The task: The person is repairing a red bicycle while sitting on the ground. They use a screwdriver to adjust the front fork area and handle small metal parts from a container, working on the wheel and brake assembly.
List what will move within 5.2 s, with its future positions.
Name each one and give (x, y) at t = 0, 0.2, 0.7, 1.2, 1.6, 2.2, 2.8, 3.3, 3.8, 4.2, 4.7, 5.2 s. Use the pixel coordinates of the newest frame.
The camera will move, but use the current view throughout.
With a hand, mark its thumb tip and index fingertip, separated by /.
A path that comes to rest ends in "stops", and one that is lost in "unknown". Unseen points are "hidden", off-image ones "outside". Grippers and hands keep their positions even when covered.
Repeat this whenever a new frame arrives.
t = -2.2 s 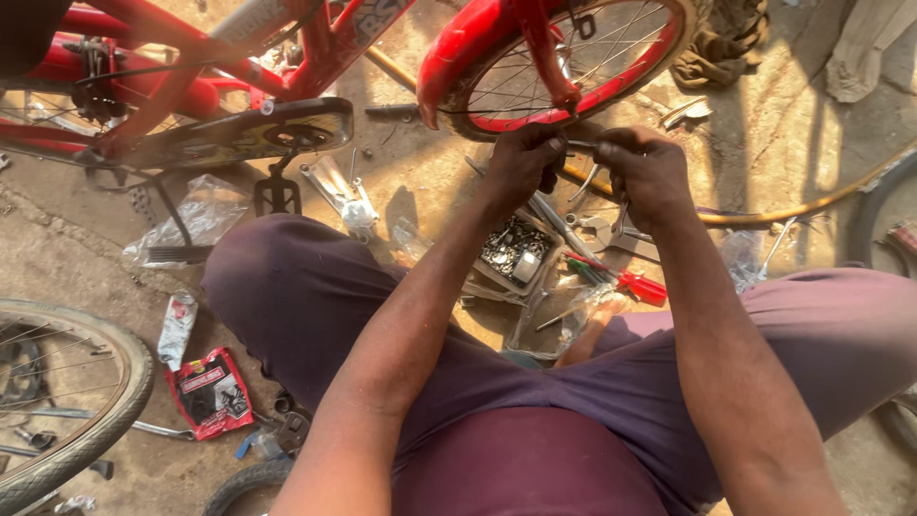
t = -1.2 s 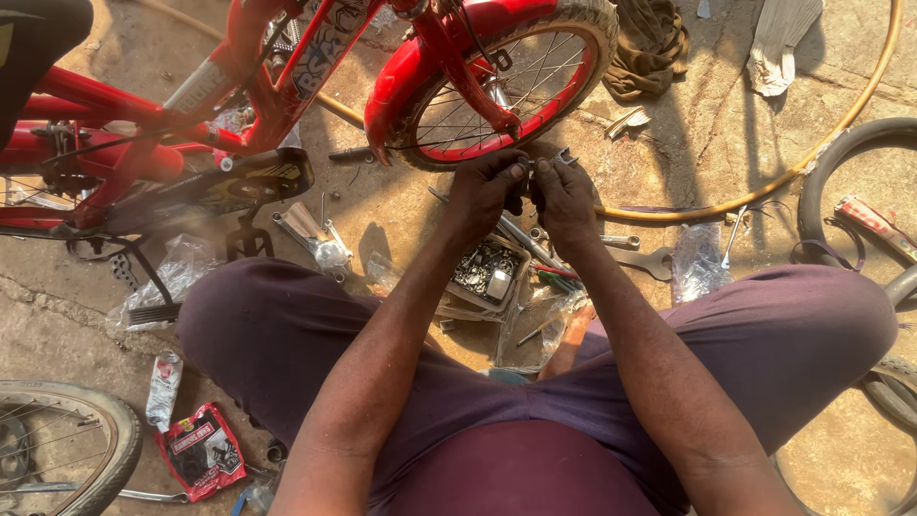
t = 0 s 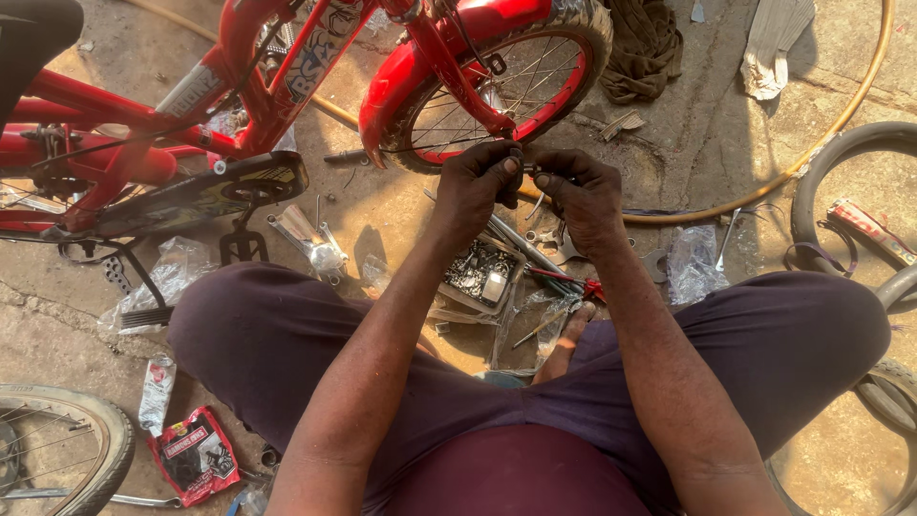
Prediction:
small steel open-ended spanner: (562, 229) (558, 230) (535, 211) (556, 210) (572, 210) (520, 198) (518, 219) (488, 199) (556, 195) (490, 206) (546, 199) (485, 200)
small brake pad with bolt: (524, 168) (522, 166) (525, 169) (519, 170) (495, 181) (499, 192) (502, 184) (481, 179) (538, 218) (485, 185) (527, 207) (481, 184)
left hand: (514, 158)/(521, 152) (513, 162)/(522, 154) (519, 165)/(527, 156) (515, 169)/(523, 165) (488, 148)/(505, 170) (499, 158)/(501, 194) (491, 149)/(505, 174) (471, 144)/(465, 142) (531, 195)/(535, 200) (467, 157)/(480, 166) (520, 180)/(521, 183) (465, 155)/(476, 163)
right hand: (539, 177)/(538, 160) (537, 181)/(536, 165) (542, 161)/(530, 176) (533, 160)/(527, 145) (582, 164)/(570, 156) (506, 202)/(514, 197) (517, 179)/(509, 189) (491, 219)/(495, 191) (564, 144)/(563, 136) (510, 205)/(499, 233) (566, 135)/(565, 124) (497, 218)/(494, 213)

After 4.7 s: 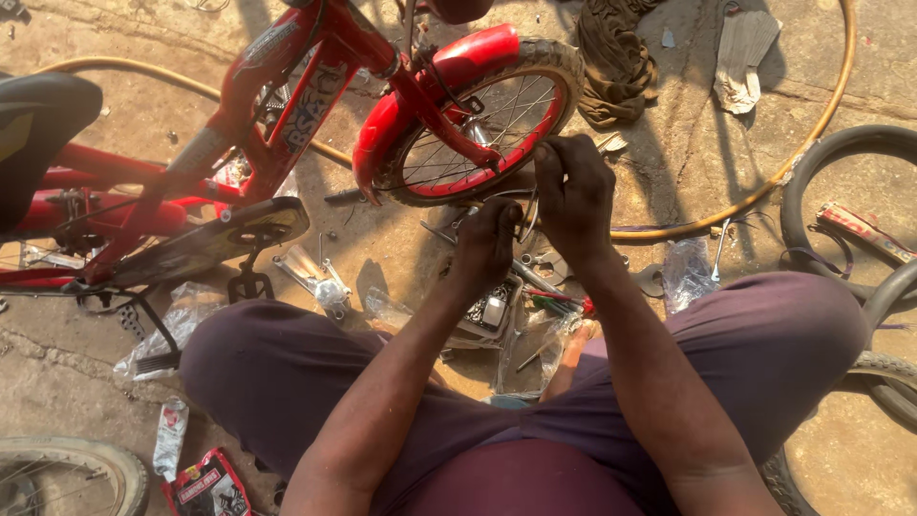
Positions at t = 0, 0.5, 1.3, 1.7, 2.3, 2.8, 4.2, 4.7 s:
small steel open-ended spanner: (532, 216) (479, 224) (490, 230) (484, 249) (512, 241) (501, 212) hidden hidden
small brake pad with bolt: (517, 226) (474, 209) (482, 208) (479, 218) (510, 236) (486, 210) hidden (515, 236)
left hand: (509, 203)/(510, 206) (458, 184)/(468, 191) (466, 178)/(477, 186) (454, 174)/(459, 177) (497, 206)/(507, 216) (488, 192)/(486, 192) (491, 191)/(497, 195) (513, 215)/(516, 218)
right hand: (543, 159)/(542, 150) (491, 239)/(489, 235) (495, 231)/(484, 235) (479, 255)/(484, 223) (503, 219)/(491, 228) (506, 227)/(508, 209) (487, 238)/(477, 247) (531, 175)/(526, 167)

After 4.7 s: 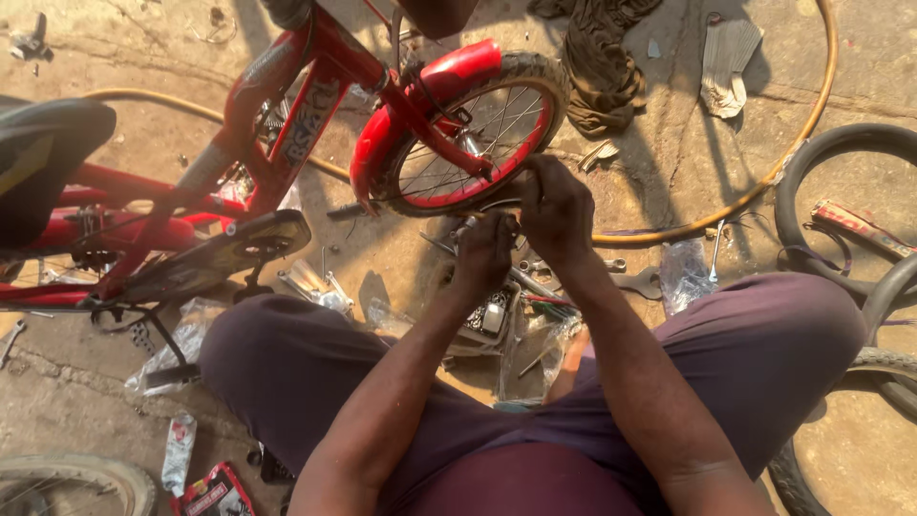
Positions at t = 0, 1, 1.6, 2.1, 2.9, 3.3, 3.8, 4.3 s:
small steel open-ended spanner: hidden (539, 206) (490, 203) (533, 230) (486, 209) (531, 210) (494, 214) (497, 207)
small brake pad with bolt: (513, 231) (530, 225) (525, 237) (521, 247) (475, 196) (505, 217) (493, 191) (479, 188)
left hand: (511, 210)/(514, 213) (527, 203)/(527, 210) (480, 172)/(479, 178) (515, 218)/(521, 227) (462, 165)/(479, 179) (508, 212)/(496, 215) (475, 155)/(492, 168) (458, 156)/(476, 168)
right hand: (528, 169)/(522, 161) (537, 161)/(531, 163) (493, 216)/(495, 203) (533, 177)/(532, 181) (499, 210)/(492, 225) (506, 229)/(516, 217) (494, 221)/(494, 205) (508, 217)/(495, 211)

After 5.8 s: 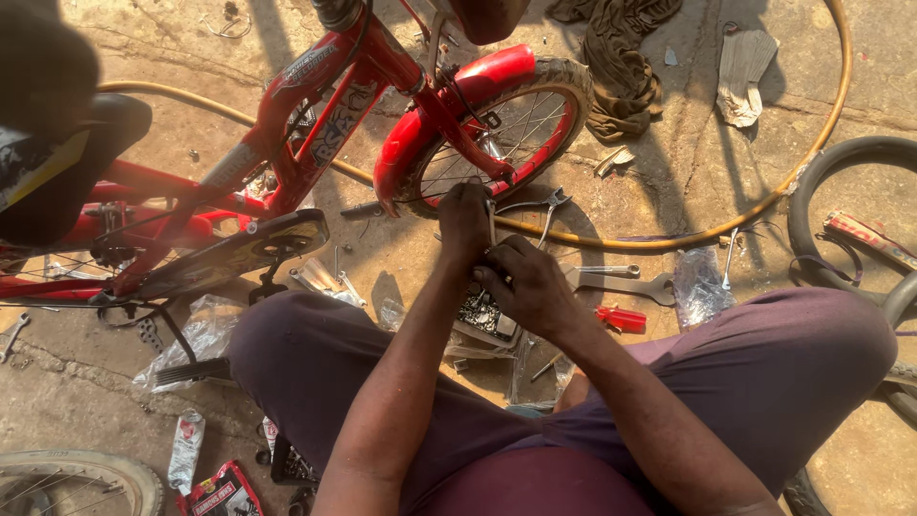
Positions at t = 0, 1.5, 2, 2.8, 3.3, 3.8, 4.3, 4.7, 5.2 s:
small steel open-ended spanner: (491, 226) hidden (513, 199) (529, 226) (546, 219) (519, 236) (507, 253) (539, 237) (521, 236)
small brake pad with bolt: (489, 206) hidden (483, 212) (511, 221) (514, 227) (516, 233) (521, 241) (525, 247) (517, 239)
left hand: (477, 177)/(490, 194) (474, 165)/(487, 182) (468, 175)/(473, 186) (514, 192)/(519, 209) (529, 203)/(520, 215) (509, 198)/(515, 211) (489, 193)/(486, 205) (523, 229)/(511, 235) (516, 214)/(512, 227)
right hand: (486, 272)/(490, 257) (547, 214)/(517, 184) (532, 214)/(519, 213) (542, 201)/(542, 202) (556, 193)/(564, 178) (523, 246)/(514, 231) (521, 270)/(527, 264) (544, 222)/(542, 218) (520, 228)/(514, 228)

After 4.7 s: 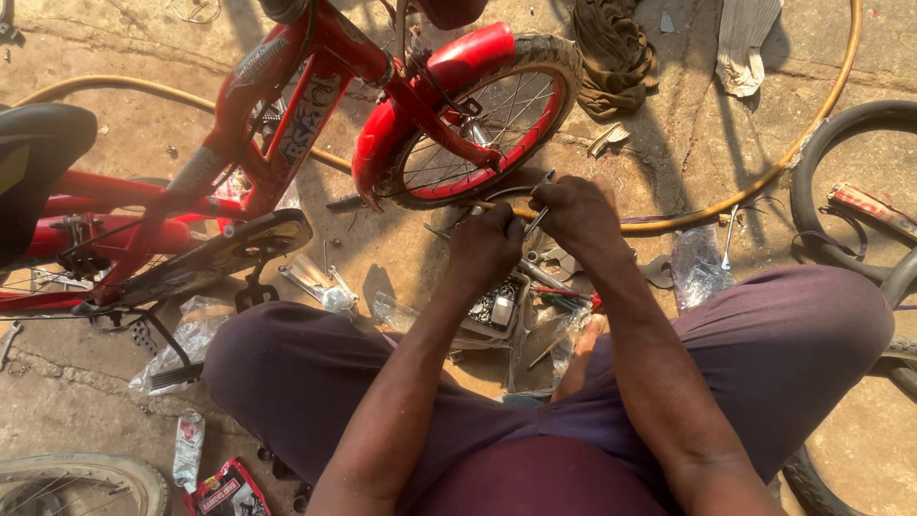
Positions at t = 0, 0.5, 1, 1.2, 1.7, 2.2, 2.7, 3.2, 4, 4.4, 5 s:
small steel open-ended spanner: (536, 222) (517, 221) (482, 214) (519, 230) (512, 204) (498, 213) (493, 216) (510, 214) (504, 225) (531, 206) (540, 199)
small brake pad with bolt: (521, 234) (513, 226) (478, 201) (476, 204) (470, 211) (478, 197) (484, 197) (496, 215) (493, 207) (502, 209) (507, 211)
left hand: (518, 216)/(507, 222) (511, 200)/(507, 214) (470, 175)/(474, 193) (498, 221)/(490, 225) (461, 174)/(467, 191) (461, 169)/(464, 178) (471, 173)/(468, 179) (495, 185)/(496, 206) (475, 171)/(479, 186) (482, 178)/(493, 194) (494, 179)/(499, 188)
right hand: (540, 206)/(538, 202) (516, 214)/(510, 214) (476, 240)/(469, 239) (523, 225)/(514, 220) (507, 231)/(498, 223) (501, 239)/(494, 183) (497, 238)/(492, 186) (512, 209)/(505, 204) (503, 235)/(502, 233) (517, 203)/(503, 207) (517, 215)/(512, 202)

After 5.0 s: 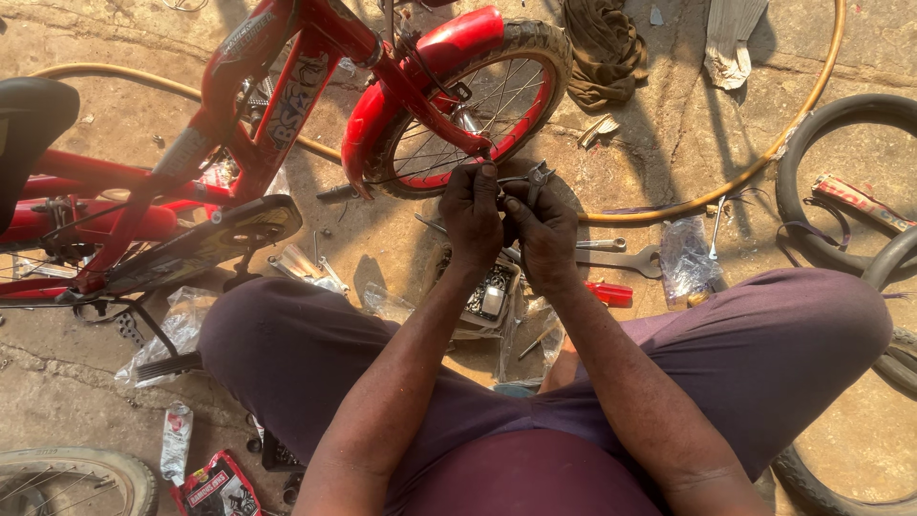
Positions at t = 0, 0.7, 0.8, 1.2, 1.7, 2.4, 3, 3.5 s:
small steel open-ended spanner: (533, 189) (536, 191) (536, 188) (535, 174) (537, 172) (539, 89) (516, 97) (510, 106)
small brake pad with bolt: (500, 201) (495, 189) (488, 184) (494, 179) (495, 180) (452, 161) hidden hidden
left hand: (488, 169)/(493, 178) (476, 161)/(491, 178) (472, 157)/(487, 180) (478, 156)/(479, 162) (486, 160)/(479, 170) (419, 135)/(436, 128) (429, 120)/(444, 113) (420, 120)/(444, 114)
right hand: (510, 205)/(505, 192) (521, 197)/(512, 187) (524, 195)/(514, 186) (514, 178)/(506, 169) (512, 176)/(504, 165) (512, 90)/(516, 79) (484, 87)/(482, 78) (491, 101)/(506, 95)

